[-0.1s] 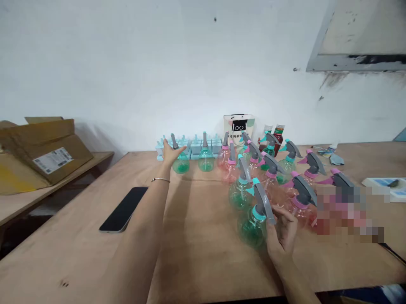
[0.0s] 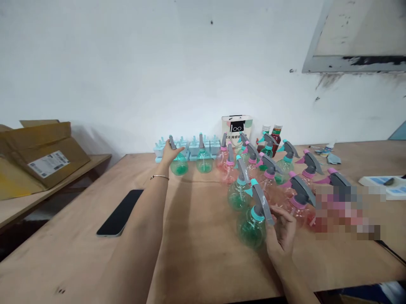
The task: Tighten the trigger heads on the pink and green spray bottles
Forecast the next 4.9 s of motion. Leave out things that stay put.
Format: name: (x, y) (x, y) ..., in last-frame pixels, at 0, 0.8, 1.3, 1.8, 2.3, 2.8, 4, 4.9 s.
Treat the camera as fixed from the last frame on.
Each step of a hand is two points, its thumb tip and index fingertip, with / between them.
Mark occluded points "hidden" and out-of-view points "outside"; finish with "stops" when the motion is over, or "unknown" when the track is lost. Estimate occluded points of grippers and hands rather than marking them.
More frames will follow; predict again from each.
green spray bottle: (179, 161) (200, 230) (200, 235) (201, 249) (207, 249) (206, 249) (205, 176) (198, 191)
green spray bottle: (252, 222) (252, 222) (252, 222) (252, 222) (252, 222) (252, 222) (252, 222) (228, 236)
left hand: (183, 148)/(175, 142) (203, 194)/(214, 185) (200, 195)/(208, 190) (205, 203)/(215, 196) (207, 203)/(216, 193) (204, 202)/(212, 192) (212, 160)/(198, 150) (231, 216)/(231, 198)
right hand: (267, 219)/(273, 210) (270, 216)/(271, 209) (268, 215)/(267, 210) (269, 223)/(267, 209) (268, 221)/(267, 208) (266, 220)/(267, 208) (260, 217)/(265, 205) (264, 223)/(257, 231)

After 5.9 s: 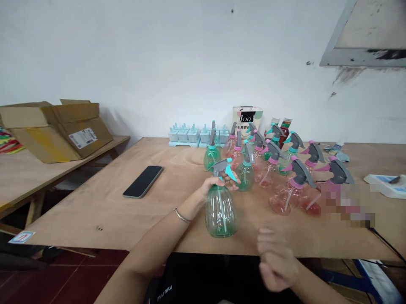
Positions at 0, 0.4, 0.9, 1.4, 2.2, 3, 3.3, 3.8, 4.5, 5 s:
green spray bottle: (220, 204) (218, 205) (215, 208) (218, 216) (205, 173) (212, 170) (212, 169) (190, 147) (196, 143) (196, 143)
left hand: (222, 186)/(235, 177) (220, 184)/(230, 177) (219, 188)/(228, 183) (224, 194)/(241, 186) (210, 160)/(205, 150) (220, 169)/(206, 156) (220, 177)/(208, 161) (194, 150)/(183, 143) (238, 175)/(228, 158) (247, 160)/(238, 148)
right hand: (256, 257)/(266, 271) (243, 229)/(242, 206) (224, 202)/(217, 188) (223, 204)/(217, 196) (223, 205)/(219, 191) (226, 207)/(222, 193) stops

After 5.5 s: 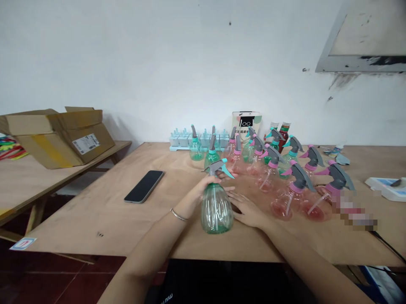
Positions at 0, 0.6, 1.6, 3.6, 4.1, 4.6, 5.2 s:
green spray bottle: (216, 203) (213, 208) (223, 212) (193, 159) stops
pink spray bottle: (286, 199) (286, 199) (286, 199) (286, 199) (290, 199) (231, 193) (222, 203)
left hand: (223, 182)/(229, 174) (219, 186)/(225, 182) (227, 187)/(232, 183) (290, 201)/(274, 164) (312, 202)/(296, 173) (237, 177)/(249, 174) (226, 181)/(236, 180)

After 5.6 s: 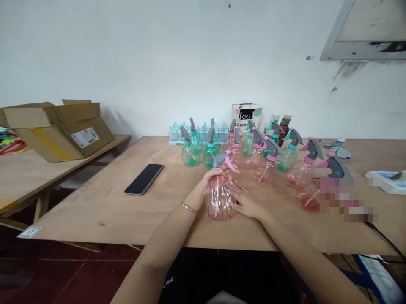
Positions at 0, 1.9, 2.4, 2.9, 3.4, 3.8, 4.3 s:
pink spray bottle: (219, 193) (227, 200) (224, 200) (182, 164) stops
left hand: (222, 171)/(232, 171) (232, 177)/(238, 176) (238, 189)/(242, 183) (184, 149)/(179, 139) (190, 155)/(173, 142) (200, 157)/(177, 143) (244, 145)/(239, 135)

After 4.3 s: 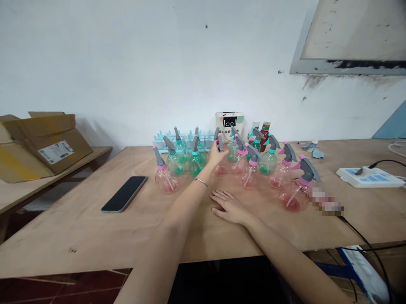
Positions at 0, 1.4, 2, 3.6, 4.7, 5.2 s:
pink spray bottle: (220, 160) (209, 202) (213, 208) (210, 211) (150, 197) (152, 198)
left hand: (228, 151)/(223, 142) (207, 176)/(208, 172) (212, 173)/(214, 173) (215, 172)/(214, 182) (154, 184)/(148, 177) (216, 163)/(209, 150)

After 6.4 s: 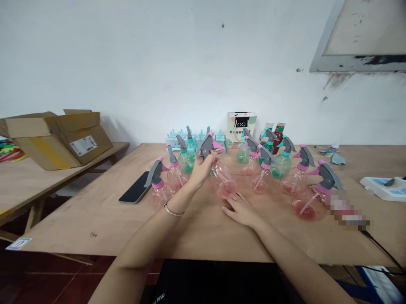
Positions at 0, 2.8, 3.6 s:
pink spray bottle: (221, 174) (213, 221) (199, 177)
left hand: (217, 151)/(213, 154) (215, 190)/(221, 189) (204, 164)/(201, 155)

